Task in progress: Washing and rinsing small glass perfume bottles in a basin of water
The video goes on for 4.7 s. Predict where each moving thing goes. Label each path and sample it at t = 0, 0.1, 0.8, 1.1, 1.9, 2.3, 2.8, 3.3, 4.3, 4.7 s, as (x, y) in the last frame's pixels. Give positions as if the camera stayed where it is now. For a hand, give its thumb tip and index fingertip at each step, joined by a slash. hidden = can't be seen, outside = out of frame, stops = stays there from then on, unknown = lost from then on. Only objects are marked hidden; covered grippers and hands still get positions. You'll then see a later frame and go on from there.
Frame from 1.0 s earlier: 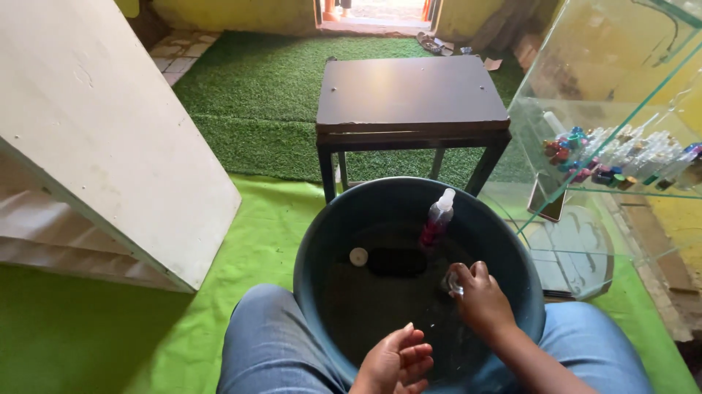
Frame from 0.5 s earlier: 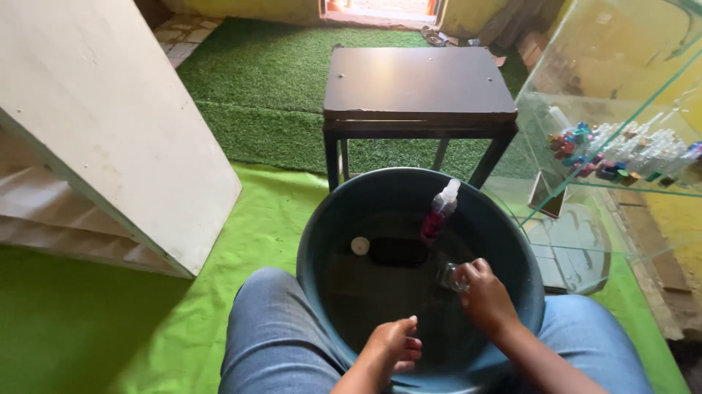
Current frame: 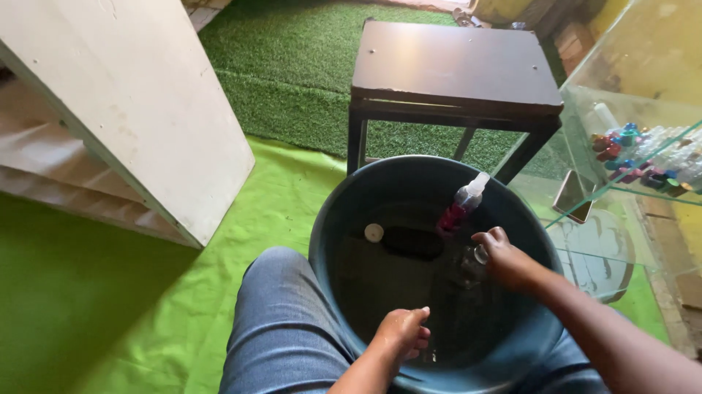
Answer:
clear glass perfume bottle: (473, 264) (475, 266) (473, 265) (470, 263) (465, 276) (432, 288) (428, 304) (420, 293) (398, 276) (401, 283)
left hand: (421, 311)/(427, 323) (422, 310)/(429, 323) (437, 311)/(442, 319) (444, 313)/(444, 317) (418, 298)/(416, 305) (401, 268)/(428, 282) (410, 282)/(432, 290) (399, 270)/(415, 270) (366, 241)/(380, 233) (371, 239)/(383, 235)
right hand: (491, 268)/(475, 238) (497, 267)/(470, 245) (489, 269)/(473, 245) (479, 266)/(471, 248) (475, 273)/(477, 258) (456, 272)/(460, 270) (447, 305)/(446, 288) (443, 288)/(447, 279) (488, 317)/(484, 330) (427, 335)/(414, 339)

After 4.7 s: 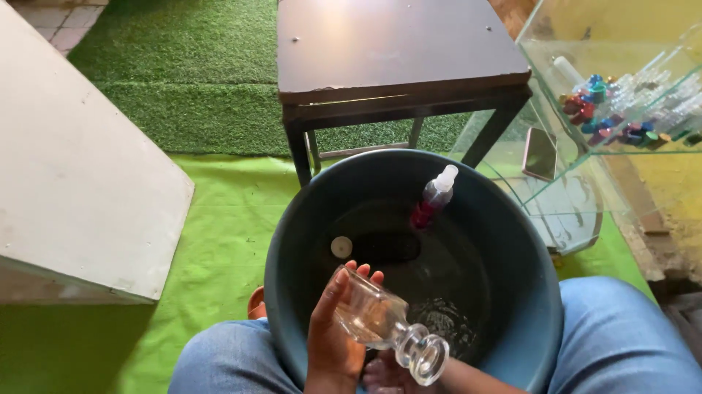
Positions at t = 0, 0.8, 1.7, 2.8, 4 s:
clear glass perfume bottle: (386, 323) (429, 336) (439, 338) (370, 309) (345, 305)
left hand: (341, 280)/(354, 262) (388, 284)/(404, 288) (379, 297)/(407, 293) (355, 283)/(364, 286) (331, 280)/(343, 289)
right hand: (423, 346)/(411, 351) (449, 360)/(445, 362) (407, 297)/(395, 304) (484, 295)/(472, 310) (410, 366)/(414, 383)

